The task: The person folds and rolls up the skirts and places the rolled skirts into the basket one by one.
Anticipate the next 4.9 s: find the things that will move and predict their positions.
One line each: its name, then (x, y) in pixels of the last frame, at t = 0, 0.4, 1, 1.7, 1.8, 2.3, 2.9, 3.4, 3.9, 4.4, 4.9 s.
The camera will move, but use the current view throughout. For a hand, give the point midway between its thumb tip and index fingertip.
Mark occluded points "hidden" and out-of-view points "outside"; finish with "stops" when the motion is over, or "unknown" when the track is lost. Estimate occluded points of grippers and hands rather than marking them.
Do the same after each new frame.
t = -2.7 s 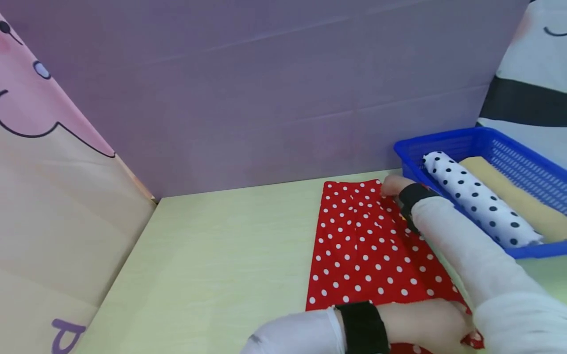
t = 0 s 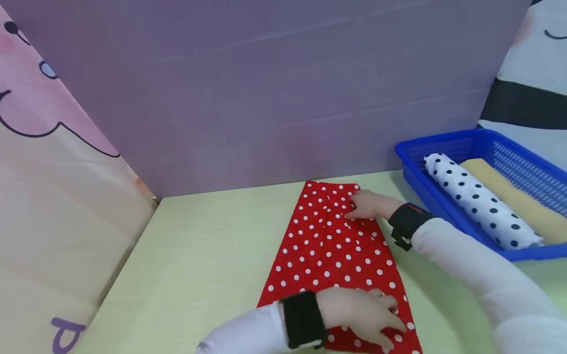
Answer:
red polka-dot skirt: (335, 261) (335, 261) (336, 262) (342, 259) (340, 258) (342, 256) (336, 235) (329, 230) (329, 232) (334, 233) (335, 233)
right hand: (352, 212) (350, 228) (354, 249) (347, 229) (347, 227) (338, 276) (355, 259) (362, 236) (366, 223) (373, 219) (357, 244)

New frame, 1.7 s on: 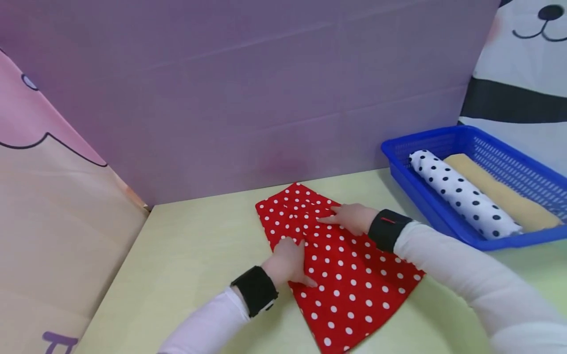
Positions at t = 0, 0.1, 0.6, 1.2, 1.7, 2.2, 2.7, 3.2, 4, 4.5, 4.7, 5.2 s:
red polka-dot skirt: (333, 258) (331, 257) (333, 255) (326, 235) (319, 229) (320, 232) (324, 233) (325, 232) (333, 233) stops
left hand: (309, 265) (309, 265) (296, 232) (281, 241) (278, 250) (290, 261) (301, 267) (285, 258) (323, 278) (320, 268) (318, 271) (331, 290)
right hand: (337, 228) (337, 226) (329, 275) (346, 258) (352, 234) (356, 221) (362, 217) (347, 242) (354, 218) (356, 242) (359, 269) (358, 275)

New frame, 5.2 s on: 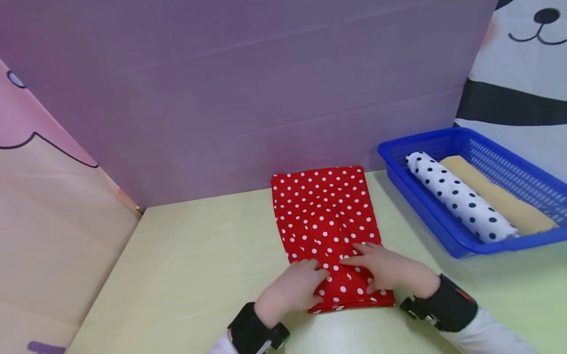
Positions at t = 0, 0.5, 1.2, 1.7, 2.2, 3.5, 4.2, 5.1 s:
red polka-dot skirt: (330, 234) (330, 234) (330, 235) (329, 232) (329, 231) (326, 229) (324, 225) (323, 223)
left hand: (327, 294) (336, 306) (335, 294) (330, 291) (327, 284) (330, 286) (328, 269) (326, 256)
right hand: (355, 279) (355, 277) (346, 296) (345, 291) (352, 287) (352, 269) (347, 262) (343, 261)

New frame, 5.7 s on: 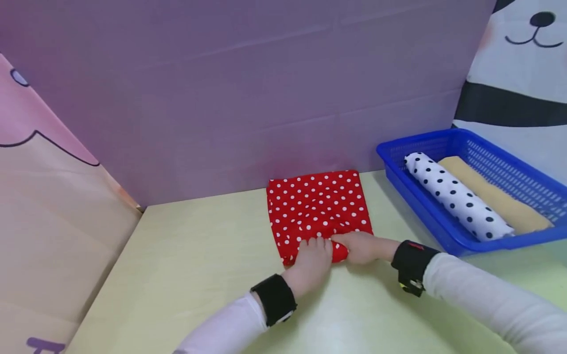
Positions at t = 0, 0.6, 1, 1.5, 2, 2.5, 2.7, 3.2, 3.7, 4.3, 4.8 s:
red polka-dot skirt: (321, 220) (320, 220) (317, 222) (314, 224) (318, 227) (319, 228) (318, 227) (314, 231) (313, 232) (318, 232) (318, 234)
right hand: (336, 251) (338, 254) (334, 251) (333, 256) (326, 267) (334, 269) (333, 269) (333, 257) (332, 260) (332, 264) (331, 268)

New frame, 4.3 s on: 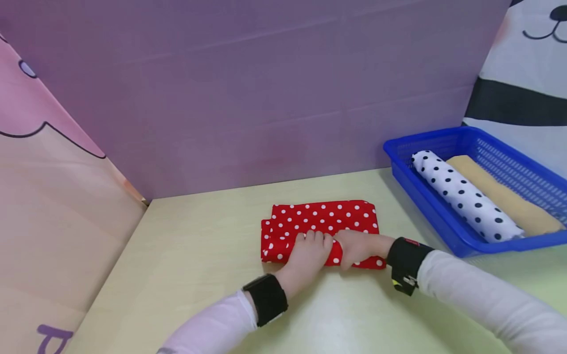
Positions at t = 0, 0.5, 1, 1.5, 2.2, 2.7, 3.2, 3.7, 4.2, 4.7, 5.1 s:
red polka-dot skirt: (322, 230) (323, 232) (321, 237) (320, 239) (330, 244) (328, 250) stops
left hand: (322, 257) (324, 262) (323, 269) (322, 265) (325, 255) (329, 262) (324, 262) (323, 253) (320, 256) (323, 256) (325, 258)
right hand: (336, 263) (336, 266) (337, 261) (332, 256) (336, 262) (336, 260) (335, 255) stops

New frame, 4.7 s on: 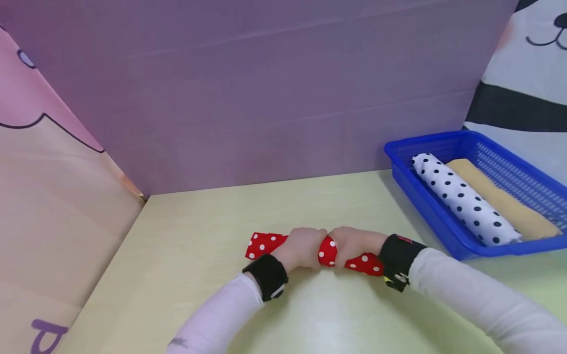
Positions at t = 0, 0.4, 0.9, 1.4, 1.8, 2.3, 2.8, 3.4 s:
red polka-dot skirt: (325, 252) (327, 252) (323, 254) (317, 255) (315, 256) (325, 264) stops
left hand: (323, 256) (325, 258) (322, 254) (307, 252) (301, 245) (324, 243) (323, 243) (328, 245)
right hand: (332, 260) (333, 255) (331, 260) (325, 265) (322, 263) (316, 256) (314, 255) (318, 257)

